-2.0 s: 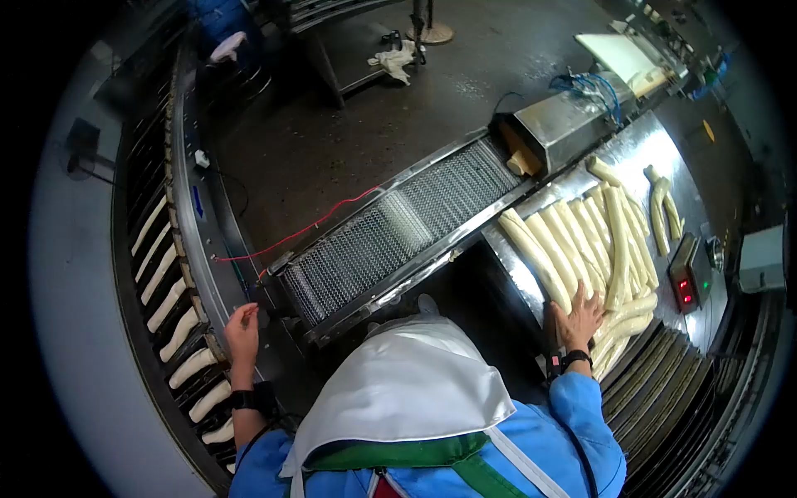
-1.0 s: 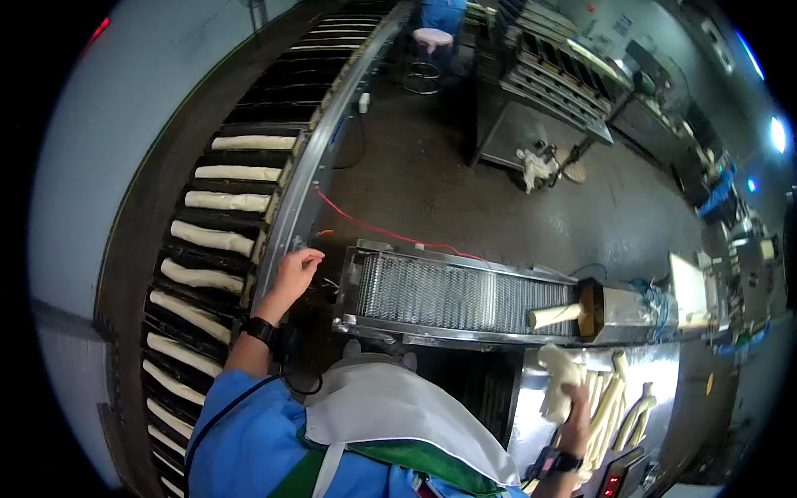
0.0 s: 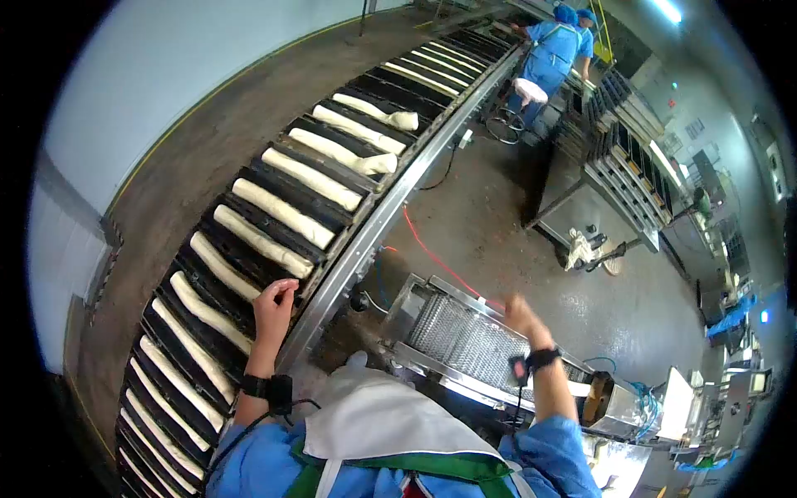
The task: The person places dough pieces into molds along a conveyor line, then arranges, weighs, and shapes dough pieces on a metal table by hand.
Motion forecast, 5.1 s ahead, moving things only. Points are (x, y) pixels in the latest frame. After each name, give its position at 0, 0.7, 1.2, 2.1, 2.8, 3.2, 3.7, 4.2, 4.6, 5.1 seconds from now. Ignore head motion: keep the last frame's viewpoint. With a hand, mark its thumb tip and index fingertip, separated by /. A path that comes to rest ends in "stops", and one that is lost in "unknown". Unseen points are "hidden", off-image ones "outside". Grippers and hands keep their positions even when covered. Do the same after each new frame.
pale dough log: hidden (563, 266) (398, 98) (398, 98) (409, 82) (402, 73) (402, 73) hidden hidden hidden
pale dough log: hidden hidden hidden (616, 382) (494, 106) (432, 62) (432, 62) hidden hidden hidden
pale dough log: hidden hidden hidden (590, 311) (590, 311) (590, 311) (556, 210) (610, 242) (645, 262) (645, 262)
left hand: (289, 288)/(293, 283) (327, 254)/(331, 248) (370, 198)/(369, 185) (337, 159)/(322, 148) (431, 96)/(426, 97) (427, 83)/(416, 93) (451, 57)/(431, 58) (515, 129)/(512, 128) (513, 137)/(510, 136) (488, 126)/(484, 123)
right hand: (491, 319)/(497, 297) (586, 229)/(592, 223) (569, 204)/(568, 190) (587, 408)/(589, 420) (545, 107)/(531, 108) (523, 179)/(523, 168) (534, 191)/(537, 181) (632, 256)/(631, 259) (569, 334)/(566, 336) (585, 237)/(594, 236)

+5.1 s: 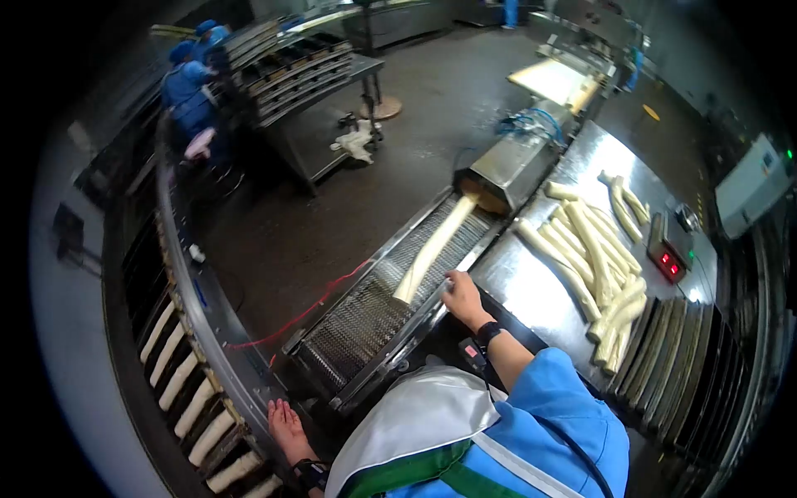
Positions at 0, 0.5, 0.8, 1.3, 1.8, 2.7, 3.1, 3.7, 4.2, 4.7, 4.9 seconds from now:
pale dough log: (433, 247) (411, 268) (416, 263) (553, 284) (543, 286) stops
pale dough log: hidden (460, 226) (460, 226) (460, 226) (460, 226) (460, 226) (460, 226) (390, 295) (400, 324) (469, 282) (533, 264)
left hand: (278, 406)/(271, 400) (283, 440)/(277, 437) (282, 411)/(276, 406) (300, 363)/(294, 355) (297, 385)/(291, 378) (305, 382)/(299, 373) (319, 363)/(312, 354) (357, 348)/(347, 326) (372, 359)/(372, 353) (376, 298)/(416, 293) (412, 282)/(422, 269)
right hand: (449, 292)/(449, 273) (389, 313)/(382, 303) (421, 282)/(418, 267) (567, 330)/(581, 329) (573, 289)/(602, 269) (550, 281)/(568, 258) (537, 300)/(554, 265) (558, 320)/(567, 293) (447, 330)/(434, 305) (472, 317)/(460, 295) (558, 293)/(553, 273)

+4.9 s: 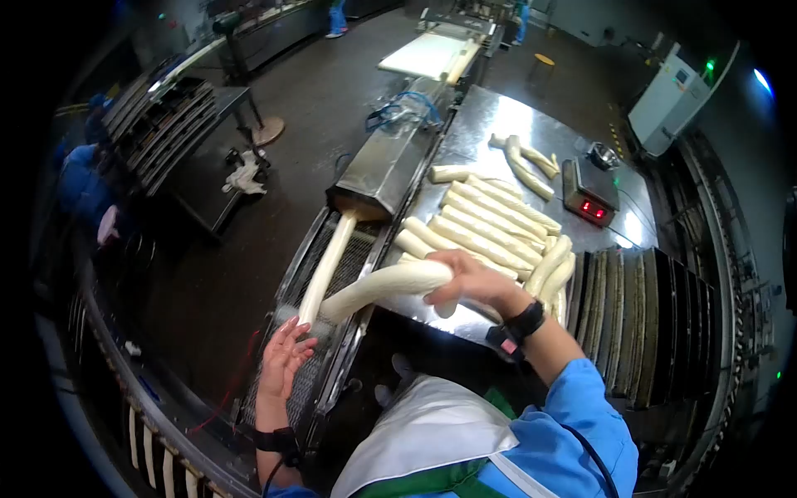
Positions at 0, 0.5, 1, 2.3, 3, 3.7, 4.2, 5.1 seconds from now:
pale dough log: (392, 279) (595, 151) (592, 178) (498, 187) (477, 216) stops
pale dough log: (326, 268) (326, 265) (344, 288) (426, 253) stops
pale dough log: hidden hidden (313, 271) (313, 271) (320, 276) (571, 165) (598, 190) (609, 183)
pale dough log: hidden hidden hidden hidden (357, 212) (343, 228) (335, 238) (316, 259)
left hand: (282, 335)/(296, 317) (317, 307)/(301, 286) (331, 285)/(333, 291) (438, 265)/(413, 268) (312, 316)/(301, 303) (392, 233)/(388, 217) (337, 256)/(322, 240) (312, 299)/(299, 286)
right hand: (431, 301)/(420, 280) (605, 164)/(609, 157) (588, 186)/(596, 177) (508, 203)/(510, 192) (426, 290)/(414, 257) (585, 166)/(584, 154) (586, 189)/(602, 187) (547, 173)/(560, 158)

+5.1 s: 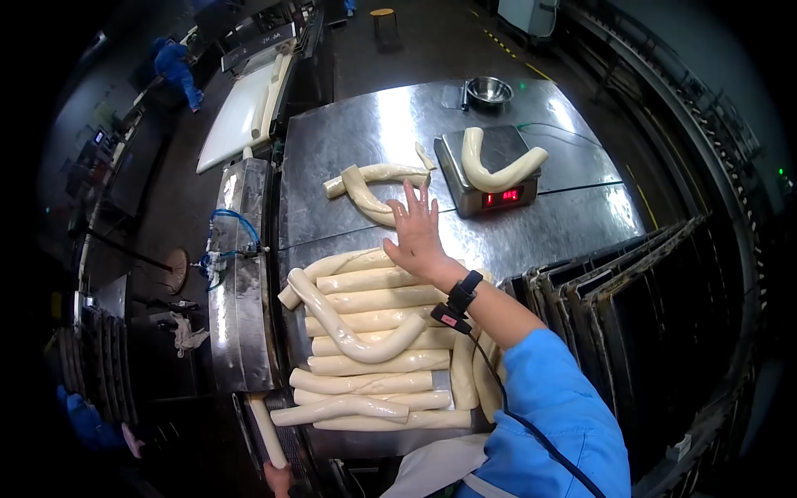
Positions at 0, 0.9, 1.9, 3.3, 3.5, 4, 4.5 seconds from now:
pale dough log: (405, 401) (405, 401) (351, 456) outside outside outside outside
pale dough log: (392, 422) (392, 422) (361, 458) outside stops
pale dough log: (341, 407) (341, 407) (319, 441) outside outside outside outside
pale dough log: (493, 179) (347, 295) (212, 318) stops
pale dough log: (268, 433) (317, 425) (319, 479) outside outside stops
pale dough log: hidden (259, 380) (259, 380) (259, 380) (229, 399) outside outside
left hand: (288, 467)/(273, 461) (340, 428)/(335, 415) (339, 492)/(339, 472) outside outside outside outside
right hand: (389, 240)/(395, 201) (354, 336)/(333, 310) (350, 471)/(345, 456) (269, 496)/(246, 489) (248, 487)/(233, 482) unknown

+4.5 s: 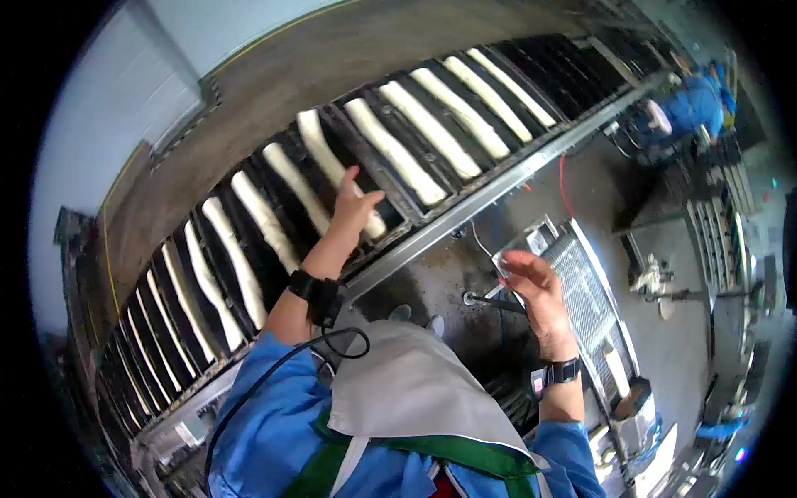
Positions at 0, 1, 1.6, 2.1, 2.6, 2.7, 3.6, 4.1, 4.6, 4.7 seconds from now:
pale dough log: hidden (605, 453) (599, 437) (603, 431) (618, 388) (623, 359) (512, 80) (518, 77) (529, 74) (526, 72)
pale dough log: (616, 371) (616, 371) (648, 414) (615, 422) (617, 381) (626, 353) (499, 88) (476, 85) stops
bunch of pale dough logs: (599, 444) (599, 444) (599, 444) (586, 444) (611, 417) (617, 395) (547, 69) stops
pale dough log: hidden hidden (618, 345) (618, 345) (618, 345) (618, 345) (612, 329) (608, 318) (608, 293) (626, 297)
left hand: (375, 187)/(354, 168) (584, 274)/(596, 261) (612, 391)/(611, 389) (592, 427)/(593, 417) (621, 389)/(618, 389) (632, 351)/(628, 354) (517, 94)/(485, 90) (536, 111)/(533, 104) (551, 102)/(549, 100) (542, 105)/(541, 98)
right hand: (514, 281)/(512, 258) (584, 457)/(588, 462) (574, 469)/(569, 479) (579, 461)/(576, 456) (609, 426)/(611, 419) (631, 397)/(627, 390) (613, 197)/(615, 189) (580, 284)/(589, 272) (593, 267)/(601, 261) (634, 285)/(634, 284)

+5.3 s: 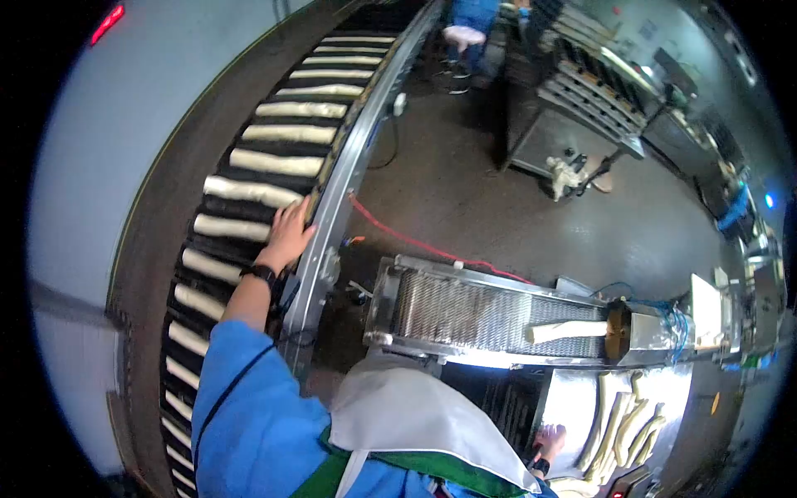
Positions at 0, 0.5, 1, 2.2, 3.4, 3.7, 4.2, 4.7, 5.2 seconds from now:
pale dough log: (568, 330) (583, 332) (592, 375) hidden (599, 421) (599, 421) hidden hidden hidden
pale dough log: hidden hidden (603, 340) (572, 337) (583, 434) (585, 432) hidden hidden hidden
pale dough log: hidden hidden hidden hidden (603, 346) (603, 346) (591, 341) stops
right hand: (562, 422)/(557, 423) (500, 342)/(507, 325) (602, 409)/(602, 407) (539, 346)/(544, 327) (558, 454)/(564, 462) (561, 410)/(578, 408) (554, 352)/(569, 332) (557, 347)/(564, 334) (572, 349)/(577, 344)

